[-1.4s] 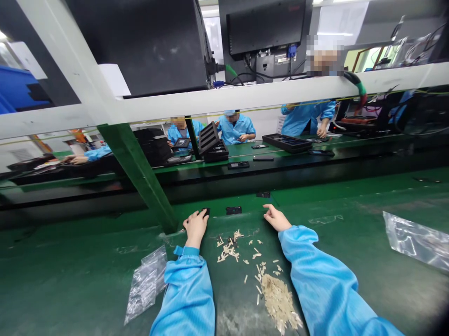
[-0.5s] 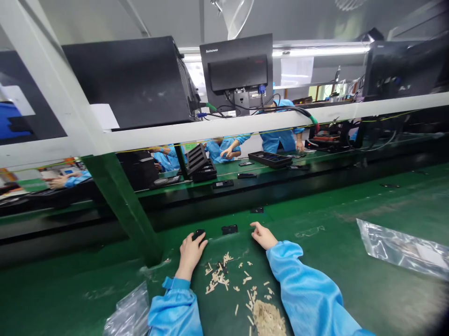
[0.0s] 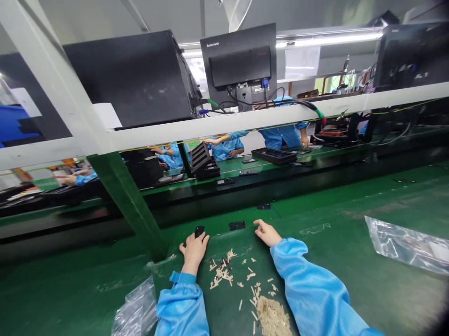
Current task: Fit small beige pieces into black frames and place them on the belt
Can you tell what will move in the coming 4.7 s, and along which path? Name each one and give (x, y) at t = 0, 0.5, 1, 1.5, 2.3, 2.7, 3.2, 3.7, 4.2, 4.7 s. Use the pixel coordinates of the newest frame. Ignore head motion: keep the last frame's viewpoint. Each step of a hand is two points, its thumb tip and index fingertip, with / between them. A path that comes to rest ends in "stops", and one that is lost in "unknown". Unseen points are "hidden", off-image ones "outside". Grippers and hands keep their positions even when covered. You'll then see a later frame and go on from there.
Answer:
black plastic frame: (199, 231) (200, 227) (198, 210) (231, 222) (226, 231) (225, 236) stops
small beige piece: hidden hidden hidden (236, 201) (248, 228) (242, 238) (240, 242) (241, 243) stops
left hand: (206, 236)/(206, 234) (199, 231)/(201, 232) (198, 217)/(194, 218) (237, 228)/(227, 224) (226, 231)/(228, 239) (225, 239)/(227, 247) (225, 240)/(225, 254) (226, 240)/(226, 256) (227, 241)/(227, 257) (225, 240)/(228, 252)

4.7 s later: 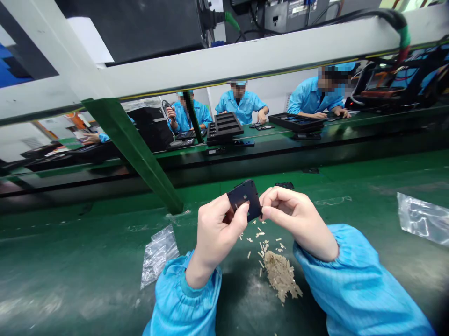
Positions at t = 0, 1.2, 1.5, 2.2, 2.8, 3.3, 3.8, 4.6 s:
black plastic frame: (245, 202) (244, 203) (242, 201) (243, 204) (244, 204) (249, 205) (252, 205) (255, 201)
left hand: (244, 204)/(245, 215) (243, 202)/(246, 210) (240, 199)/(244, 203) (240, 199)/(243, 203) (241, 200)/(245, 208) (248, 197)/(246, 210) (253, 199)/(254, 208) (254, 193)/(258, 204)
right hand: (258, 207)/(267, 214) (261, 209)/(269, 217) (260, 210)/(268, 219) (263, 217)/(270, 226) (262, 221)/(269, 226) (262, 215)/(268, 228) (266, 220)/(272, 234) (267, 211)/(273, 226)

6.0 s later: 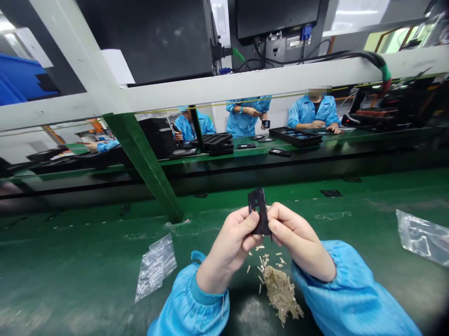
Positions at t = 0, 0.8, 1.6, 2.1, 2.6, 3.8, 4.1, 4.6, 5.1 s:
black plastic frame: (259, 211) (257, 212) (258, 214) (252, 211) (251, 211) (288, 208) (254, 196) (281, 197) (278, 196)
right hand: (270, 220)/(275, 236) (272, 222)/(270, 234) (269, 231)/(262, 223) (279, 223)/(277, 243) (263, 230)/(278, 240) (261, 225)/(276, 231) (258, 207)/(264, 216) (285, 200)/(284, 200) (273, 208)/(269, 204)

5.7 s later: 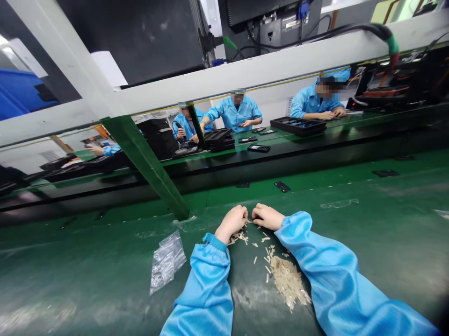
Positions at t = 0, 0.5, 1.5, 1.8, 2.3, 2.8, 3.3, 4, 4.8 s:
small beige piece: hidden (250, 210) (252, 196) (254, 198) (253, 202) (253, 204) (252, 207) (254, 205) (263, 195)
left hand: (245, 220)/(248, 220) (248, 211)/(248, 212) (250, 200)/(252, 206) (251, 202)/(253, 207) (249, 207)/(247, 208) (251, 208)/(247, 211) (249, 211)/(247, 212) (249, 208)/(247, 209) (237, 198)/(237, 203)
right hand: (255, 221)/(254, 221) (251, 209)/(252, 214) (254, 198)/(252, 203) (256, 199)/(254, 205) (261, 198)/(267, 213) (254, 204)/(257, 212) (253, 208)/(256, 216) (264, 208)/(256, 215) (267, 198)/(266, 201)

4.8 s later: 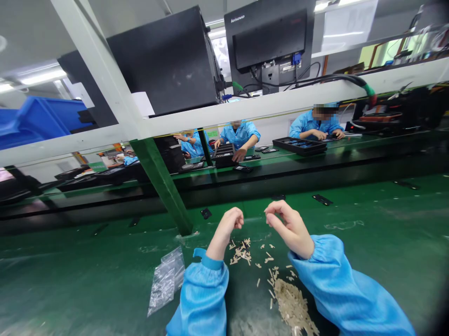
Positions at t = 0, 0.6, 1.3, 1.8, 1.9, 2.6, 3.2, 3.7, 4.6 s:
black plastic frame: (206, 213) (211, 213) (219, 211) (197, 196) (197, 192) (249, 211) stops
left hand: (240, 214)/(241, 219) (223, 219)/(218, 215) (224, 220)/(225, 218) (199, 197)/(200, 200) (197, 192)/(198, 197) (239, 203)/(243, 215) (255, 218)/(250, 221) (254, 221)/(250, 223) (255, 223)/(252, 225)
right hand: (268, 214)/(268, 218) (282, 213)/(275, 207) (284, 212)/(275, 211) (273, 216)/(270, 214) (270, 217)/(271, 217) (269, 211)/(273, 217) (269, 220)/(274, 227) (267, 221)/(271, 228) (263, 218)/(270, 224)

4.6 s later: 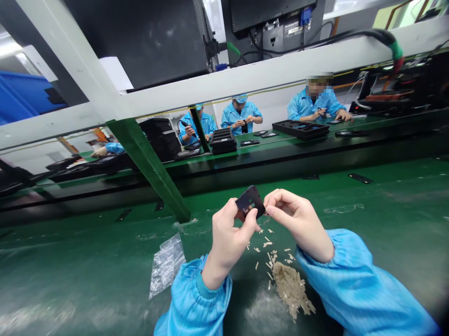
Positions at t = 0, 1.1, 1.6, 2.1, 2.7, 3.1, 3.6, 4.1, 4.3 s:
black plastic frame: (250, 203) (248, 203) (249, 205) (250, 208) (248, 218) (250, 217) (257, 213) (260, 211) (261, 212)
left hand: (254, 211)/(252, 213) (254, 207)/(249, 209) (255, 208)/(250, 210) (252, 212)/(248, 212) (251, 220)/(246, 222) (251, 217)/(247, 219) (258, 213)/(256, 212) (262, 210)/(264, 211) (263, 210)/(266, 210)
right hand: (264, 206)/(271, 213) (268, 210)/(272, 214) (268, 210)/(275, 218) (269, 218)/(279, 228) (269, 233)/(278, 240) (264, 231)/(276, 241) (273, 226)/(278, 238) (273, 218)/(279, 232) (275, 216)/(280, 230)

